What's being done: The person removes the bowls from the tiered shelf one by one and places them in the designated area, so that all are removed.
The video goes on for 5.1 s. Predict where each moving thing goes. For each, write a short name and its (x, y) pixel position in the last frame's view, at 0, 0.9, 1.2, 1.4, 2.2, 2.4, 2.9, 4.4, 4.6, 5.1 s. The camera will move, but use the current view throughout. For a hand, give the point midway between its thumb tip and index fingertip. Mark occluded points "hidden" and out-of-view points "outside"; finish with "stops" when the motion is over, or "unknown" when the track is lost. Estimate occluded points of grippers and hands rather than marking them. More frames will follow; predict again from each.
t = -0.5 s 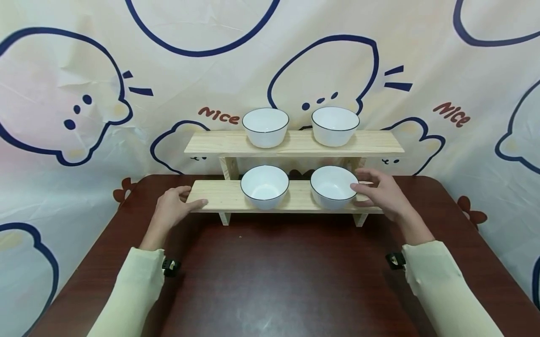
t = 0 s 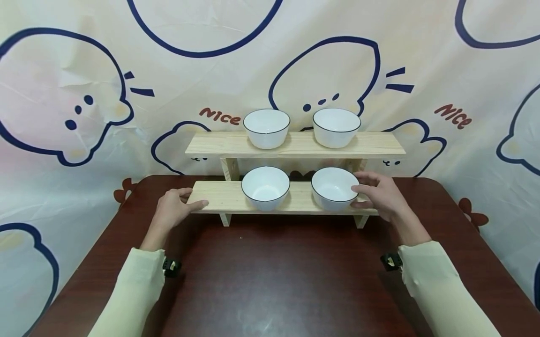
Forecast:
white bowl with dark rim: (335, 188) (333, 191) (328, 197) (323, 200) (309, 214) (305, 217) (293, 224) (261, 235) (256, 237) (244, 241)
right hand: (347, 180) (346, 183) (340, 188) (336, 190) (320, 201) (315, 204) (304, 210) (272, 220) (268, 221) (256, 226)

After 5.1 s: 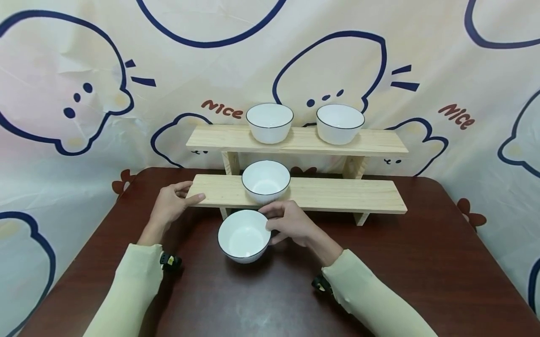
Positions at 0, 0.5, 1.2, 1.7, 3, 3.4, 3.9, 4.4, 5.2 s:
white bowl with dark rim: (245, 236) (234, 238) (226, 236) (223, 237) (218, 240) stops
right hand: (256, 221) (248, 225) (240, 226) (237, 227) (244, 223) (260, 214) (272, 204) (282, 187) (280, 173)

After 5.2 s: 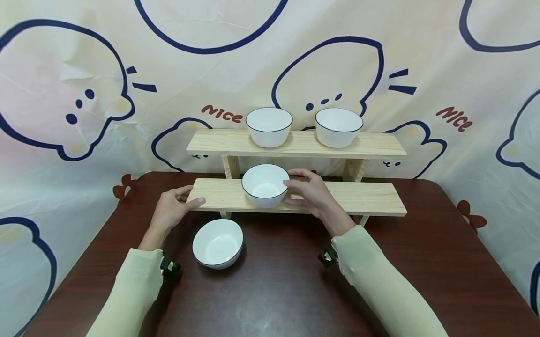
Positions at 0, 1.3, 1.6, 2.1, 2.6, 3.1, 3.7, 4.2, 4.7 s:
white bowl with dark rim: (266, 186) (266, 189) (268, 191) (264, 201) (260, 213) (261, 223) (264, 229) (266, 236) (268, 240)
right hand: (280, 177) (280, 179) (281, 182) (277, 190) (274, 200) (274, 209) (276, 216) (279, 222) (281, 227)

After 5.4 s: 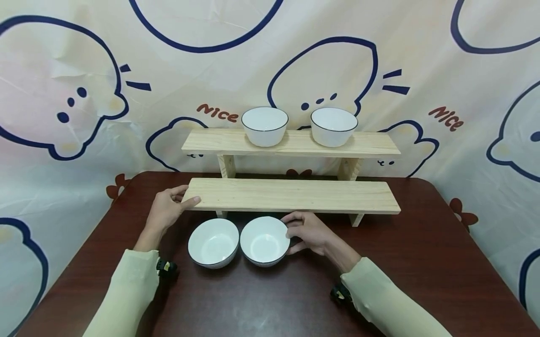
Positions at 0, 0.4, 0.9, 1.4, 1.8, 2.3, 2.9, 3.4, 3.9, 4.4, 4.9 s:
right hand: (278, 230) (277, 229) (277, 228) (283, 220) (292, 205) (314, 180) (335, 160) (345, 149) (352, 137) (350, 124) (349, 116)

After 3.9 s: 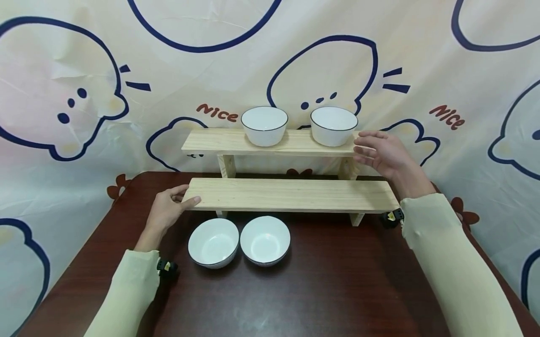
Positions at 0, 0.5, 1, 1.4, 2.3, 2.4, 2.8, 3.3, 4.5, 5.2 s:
white bowl with dark rim: (333, 126) (333, 126) (333, 126) (333, 126) (332, 126) (332, 126) (333, 127) (332, 133) (331, 155) (329, 175)
right hand: (352, 136) (350, 123) (349, 115) (344, 117) (346, 118) (346, 118) (345, 119) (344, 124) (343, 145) (339, 164)

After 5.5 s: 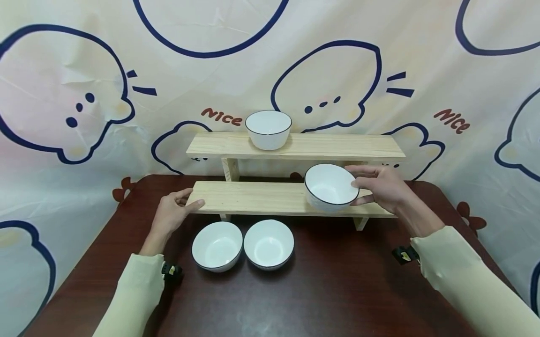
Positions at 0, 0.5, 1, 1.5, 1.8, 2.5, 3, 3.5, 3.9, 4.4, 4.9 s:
white bowl with dark rim: (332, 188) (329, 201) (326, 211) (327, 220) (325, 229) (323, 239) (321, 243) (321, 245) stops
right hand: (342, 175) (340, 188) (336, 198) (336, 208) (335, 217) (332, 227) (330, 231) (330, 232) (329, 233) (329, 235) (331, 229)

